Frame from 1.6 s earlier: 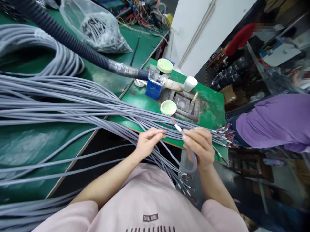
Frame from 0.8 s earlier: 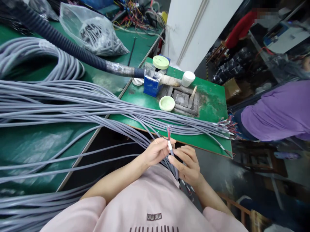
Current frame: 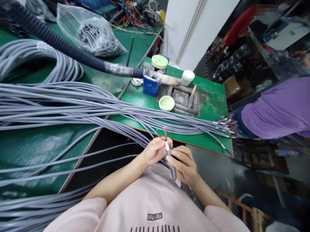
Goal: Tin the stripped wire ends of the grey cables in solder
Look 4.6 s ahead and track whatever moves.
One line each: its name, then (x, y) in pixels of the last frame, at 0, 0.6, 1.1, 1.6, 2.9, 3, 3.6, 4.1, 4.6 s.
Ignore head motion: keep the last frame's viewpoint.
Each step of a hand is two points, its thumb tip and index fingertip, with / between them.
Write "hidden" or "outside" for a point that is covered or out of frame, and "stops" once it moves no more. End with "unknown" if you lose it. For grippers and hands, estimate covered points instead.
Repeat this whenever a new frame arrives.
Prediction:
grey cable with white sleeve and stripped wires: (169, 153) (170, 154) (170, 155) (201, 163) hidden hidden hidden hidden hidden
grey cable with white sleeve and stripped wires: hidden hidden hidden hidden (178, 148) (175, 150) (172, 147) (171, 147) (169, 144)
left hand: (166, 141)/(168, 146) (171, 141)/(165, 147) (171, 139)/(165, 146) (182, 146)/(185, 144) (178, 147)/(179, 144) (177, 146)/(177, 145) (170, 134)/(166, 136) (169, 133)/(167, 131) (169, 131)/(166, 129)
right hand: (173, 162)/(166, 159) (172, 163)/(168, 159) (171, 164)/(169, 159) (196, 169)/(195, 167) (178, 154)/(174, 158) (174, 155)/(171, 160) (170, 151)/(168, 156) (169, 149)/(168, 153) (168, 148)/(170, 153)

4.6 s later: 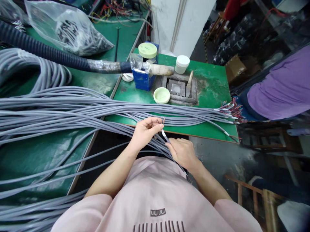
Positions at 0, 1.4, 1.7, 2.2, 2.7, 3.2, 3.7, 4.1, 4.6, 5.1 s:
grey cable with white sleeve and stripped wires: (167, 139) (177, 144) (187, 126) (179, 110) (179, 108) (193, 100) (191, 101) (189, 101) (186, 107) (174, 130)
left hand: (165, 125)/(162, 123) (176, 133)/(174, 136) (152, 116)/(152, 110) (146, 115)/(148, 114) (145, 115)/(147, 114) (148, 114)/(149, 114) (149, 114)/(150, 116) (149, 115)/(150, 116) (150, 114)/(151, 115) (164, 113)/(164, 114)
right hand: (167, 142)/(170, 147) (178, 135)/(174, 135) (180, 104)/(180, 110) (161, 93)/(164, 97) (161, 93)/(163, 96) (184, 82)/(185, 87) (181, 87)/(182, 90) (179, 88)/(180, 90) (177, 91)/(181, 98) (166, 114)/(168, 120)

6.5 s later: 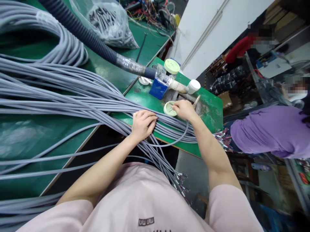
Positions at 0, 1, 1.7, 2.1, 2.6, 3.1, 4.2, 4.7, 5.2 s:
grey cable with white sleeve and stripped wires: (187, 127) (193, 121) (190, 120) (190, 120) (195, 125) (178, 154) (176, 162) (178, 159) (179, 155)
left hand: (156, 120)/(157, 119) (154, 119)/(155, 119) (154, 120)/(156, 119) (154, 120)/(156, 119) (154, 121)/(156, 120) (176, 131)/(174, 127) (184, 156)/(181, 158) (183, 163)/(180, 163) (183, 160)/(177, 159)
right hand: (172, 106)/(173, 109) (190, 105)/(189, 109) (188, 105)/(188, 108) (187, 106)/(187, 108) (194, 105)/(191, 111) (177, 127)/(176, 137) (183, 148)/(178, 147) (185, 143)/(181, 150) (182, 145)/(182, 150)

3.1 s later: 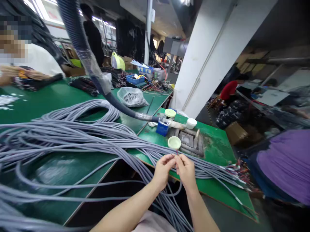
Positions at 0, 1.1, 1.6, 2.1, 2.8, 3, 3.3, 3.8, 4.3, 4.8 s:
grey cable with white sleeve and stripped wires: (181, 183) (180, 192) (182, 189) (183, 185) (182, 185) (178, 190) (175, 182) (169, 179) (203, 151) (190, 139)
left hand: (176, 159)/(175, 157) (186, 184)/(185, 189) (187, 193)/(186, 197) (188, 190)/(183, 192) (188, 191)/(182, 192) (184, 184)/(180, 186) (178, 175)/(177, 178) (170, 168)/(172, 174) (165, 156)/(166, 153) (188, 207)/(191, 199)
right hand: (176, 155)/(178, 165) (185, 176)/(181, 177) (186, 171)/(183, 178) (184, 173)/(185, 179) (185, 170)/(185, 177) (187, 171)/(186, 176) (189, 172)/(187, 176) (181, 179)/(176, 174) (198, 149)/(195, 143) (184, 136)/(182, 135)

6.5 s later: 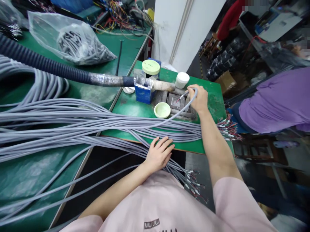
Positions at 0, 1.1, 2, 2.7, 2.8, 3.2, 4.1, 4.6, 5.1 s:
grey cable with white sleeve and stripped wires: (196, 92) (176, 151) (178, 180) (177, 165) (177, 165) (175, 167) (169, 167) stops
left hand: (170, 153)/(175, 146) (169, 148)/(177, 143) (184, 159)/(176, 167) (179, 158)/(174, 167) (179, 157)/(174, 168) (176, 158)/(177, 168) (168, 152)/(171, 163) (167, 153)/(171, 161) (167, 152)/(170, 165)
right hand: (189, 87)/(186, 90) (180, 163)/(172, 167) (178, 166)/(177, 177) (176, 166)/(177, 175) (176, 166)/(177, 175) (173, 170)/(174, 176) (169, 170)/(173, 179) stops

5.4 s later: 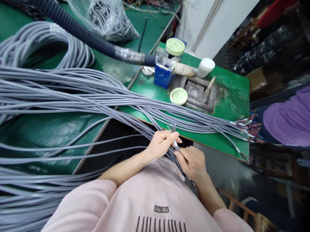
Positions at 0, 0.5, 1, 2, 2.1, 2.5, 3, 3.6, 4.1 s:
left hand: (181, 132)/(177, 148) (180, 133)/(180, 145) (180, 134)/(180, 145) (181, 133)/(178, 144) (181, 135)/(175, 145) (174, 129)/(169, 131) (174, 129)/(172, 129) (171, 126)/(168, 127) (175, 127)/(170, 131)

